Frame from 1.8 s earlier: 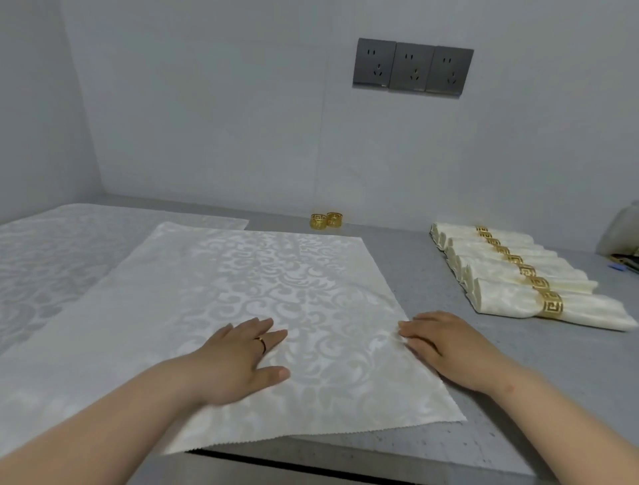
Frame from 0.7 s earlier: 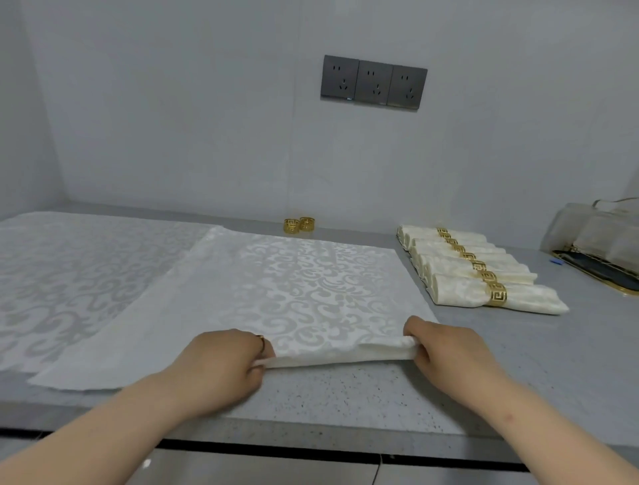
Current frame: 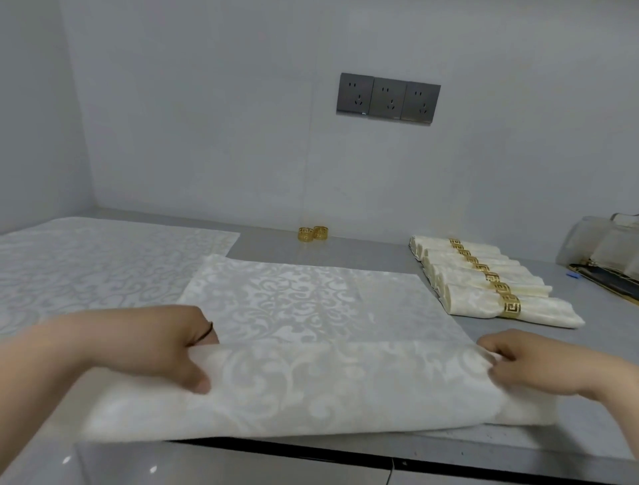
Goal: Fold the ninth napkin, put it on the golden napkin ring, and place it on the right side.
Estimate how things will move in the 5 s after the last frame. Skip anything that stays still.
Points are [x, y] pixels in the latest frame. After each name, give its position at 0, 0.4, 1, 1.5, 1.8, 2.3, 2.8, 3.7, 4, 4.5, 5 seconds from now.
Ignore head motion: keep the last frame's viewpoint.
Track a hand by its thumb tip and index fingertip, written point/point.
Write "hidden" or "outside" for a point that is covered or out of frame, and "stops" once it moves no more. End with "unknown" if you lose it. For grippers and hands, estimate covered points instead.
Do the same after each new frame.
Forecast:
cream patterned napkin: [305, 350] [303, 320] [293, 310] [290, 313] [290, 307] [290, 308] [285, 293] [303, 292] [310, 295] [316, 298] [314, 300]
left hand: [209, 398]/[186, 378] [190, 284]/[183, 283] [210, 268]/[199, 278] [204, 272]/[198, 278] [206, 262]/[195, 269] [205, 258]/[204, 257] [198, 267]/[192, 263] [314, 321]/[309, 294] [279, 310]/[272, 292] [242, 304]/[212, 287] [202, 295]/[176, 298]
right hand: [482, 379]/[491, 377] [438, 301]/[432, 308] [400, 271]/[394, 274] [391, 277]/[392, 272] [403, 266]/[399, 274] [387, 265]/[391, 256] [278, 305]/[269, 289] [303, 306]/[311, 287] [312, 307]/[322, 289] [396, 313]/[407, 297] [396, 314]/[408, 298]

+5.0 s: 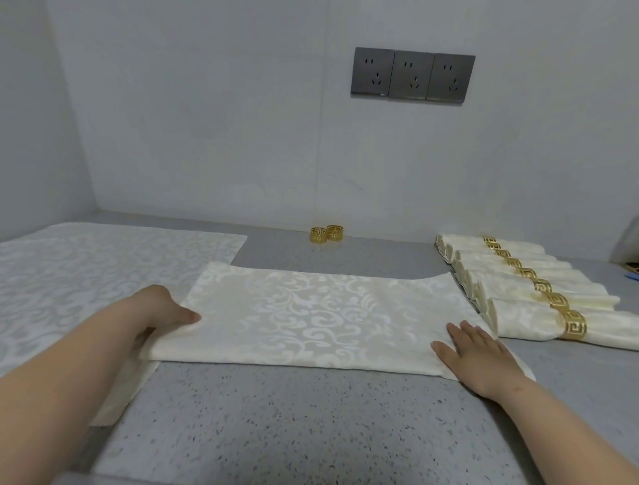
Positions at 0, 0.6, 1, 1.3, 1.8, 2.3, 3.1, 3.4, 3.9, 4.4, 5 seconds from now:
cream patterned napkin: [329, 320] [295, 333] [285, 338] [282, 339] [310, 334] [349, 361] [380, 342] [382, 343] [377, 347] [383, 348] [376, 348]
left hand: [199, 316]/[169, 319] [143, 298]/[133, 296] [91, 335]/[79, 333] [107, 323]/[95, 325] [206, 246]/[214, 219] [360, 324]/[365, 305] [350, 417]/[351, 323] [355, 358]/[357, 353] [316, 375]/[325, 336] [300, 393]/[329, 337] [329, 392]/[324, 324]
right hand: [431, 339]/[443, 315] [405, 360]/[420, 333] [282, 386]/[287, 334] [298, 401]/[274, 347] [293, 351]/[287, 347] [340, 274]/[332, 298] [427, 325]/[420, 316] [422, 329]/[415, 321] [427, 320]/[445, 319] [453, 322]/[459, 326] [396, 332]/[401, 308]

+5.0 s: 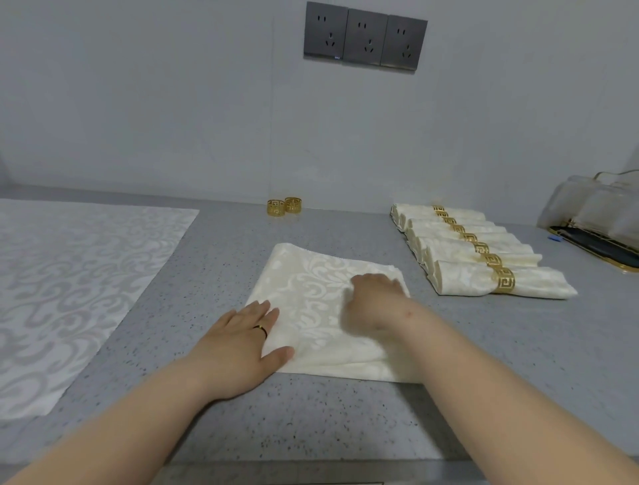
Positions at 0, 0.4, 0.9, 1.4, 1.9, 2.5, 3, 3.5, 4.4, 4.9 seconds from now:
cream patterned napkin: [332, 312] [329, 311] [327, 314] [333, 314] [330, 310] [306, 318] [286, 308] [301, 301] [298, 298] [297, 297]
left hand: [283, 354]/[280, 294] [292, 363]/[279, 300] [299, 294]/[276, 269] [321, 281]/[315, 269] [332, 345]/[343, 336] [257, 363]/[275, 349] [229, 340]/[218, 366] [239, 288]/[221, 305] [220, 311]/[235, 316] [228, 336]/[241, 286]
right hand: [351, 296]/[356, 274] [341, 326]/[350, 299] [363, 330]/[376, 301] [359, 325]/[374, 300] [368, 329]/[371, 307] [308, 385]/[314, 338] [315, 349]/[309, 336] [363, 308]/[370, 320] [358, 306]/[362, 279] [349, 326]/[345, 303]

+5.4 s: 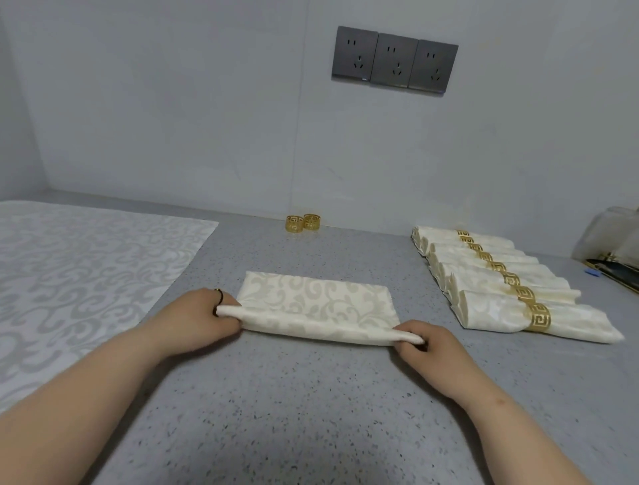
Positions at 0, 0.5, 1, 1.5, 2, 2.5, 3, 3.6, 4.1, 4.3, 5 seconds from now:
cream patterned napkin: [318, 312] [316, 307] [311, 312] [312, 309] [313, 310] [309, 323] [310, 324] [303, 319] [303, 317] [298, 318] [283, 315]
left hand: [245, 318]/[243, 323] [246, 296]/[215, 313] [239, 295]/[204, 313] [269, 324]/[262, 306] [246, 317]/[249, 308] [238, 289]/[233, 282] [293, 332]/[289, 332] [287, 310]/[287, 323] [305, 342]/[300, 332] [366, 332]/[362, 287] [378, 320]/[373, 302]
right hand: [392, 336]/[383, 340] [387, 312]/[382, 315] [380, 315]/[397, 325] [361, 328]/[356, 313] [385, 325]/[380, 334] [380, 311]/[384, 296] [376, 309]/[379, 315] [373, 313]/[361, 307] [370, 319]/[366, 311] [369, 323]/[370, 316] [365, 320]/[357, 311]

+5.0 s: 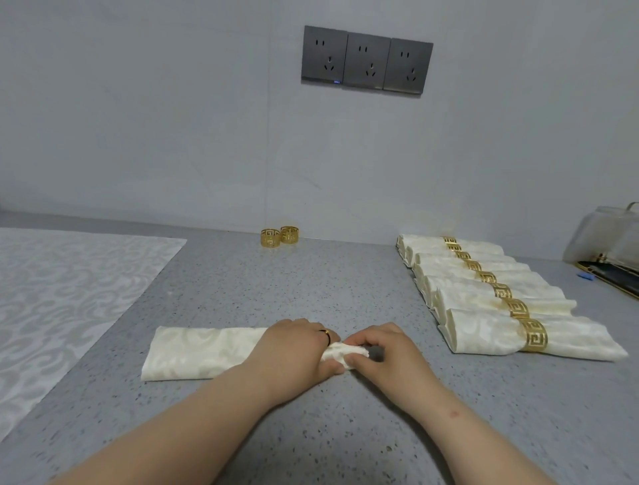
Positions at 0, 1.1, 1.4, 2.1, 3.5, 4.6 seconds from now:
cream patterned napkin: [245, 352] [175, 334] [177, 335] [184, 332] [208, 327] [214, 332]
golden napkin ring: [270, 238] [260, 237] [274, 233] [308, 288] [312, 306] [295, 329]
left hand: [354, 353]/[351, 329] [269, 313]/[263, 331] [275, 293]/[275, 291] [274, 295]/[269, 292] [304, 320]/[311, 317] [318, 346]/[310, 317]
right hand: [340, 352]/[331, 342] [272, 238]/[265, 232] [281, 238]/[278, 237] [309, 290]/[309, 278] [309, 322]/[324, 284] [320, 321]/[318, 309]

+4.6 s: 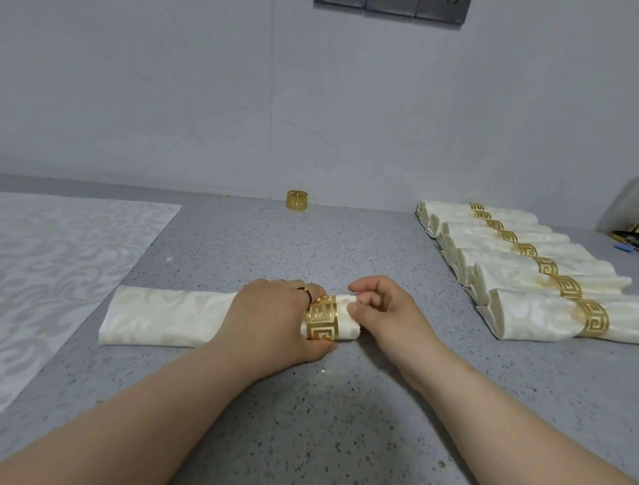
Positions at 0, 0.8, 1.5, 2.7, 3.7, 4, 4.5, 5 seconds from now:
cream patterned napkin: [220, 318] [277, 302] [308, 304] [304, 313] [485, 380] outside outside [634, 358]
golden napkin ring: [321, 318] [302, 302] [299, 306] [295, 314] [487, 376] outside outside [635, 356]
left hand: [348, 336]/[333, 298] [322, 313]/[304, 297] [314, 317]/[300, 292] [267, 355]/[271, 282] [310, 343]/[301, 292] [332, 401]/[319, 330] [311, 350]/[311, 330] [312, 355]/[312, 344]
right hand: [345, 303]/[345, 291] [371, 279]/[370, 301] [385, 282]/[376, 291] [296, 335]/[283, 287] [468, 450]/[455, 377] [622, 412]/[599, 352] [638, 360]/[608, 323] [625, 351]/[598, 319]

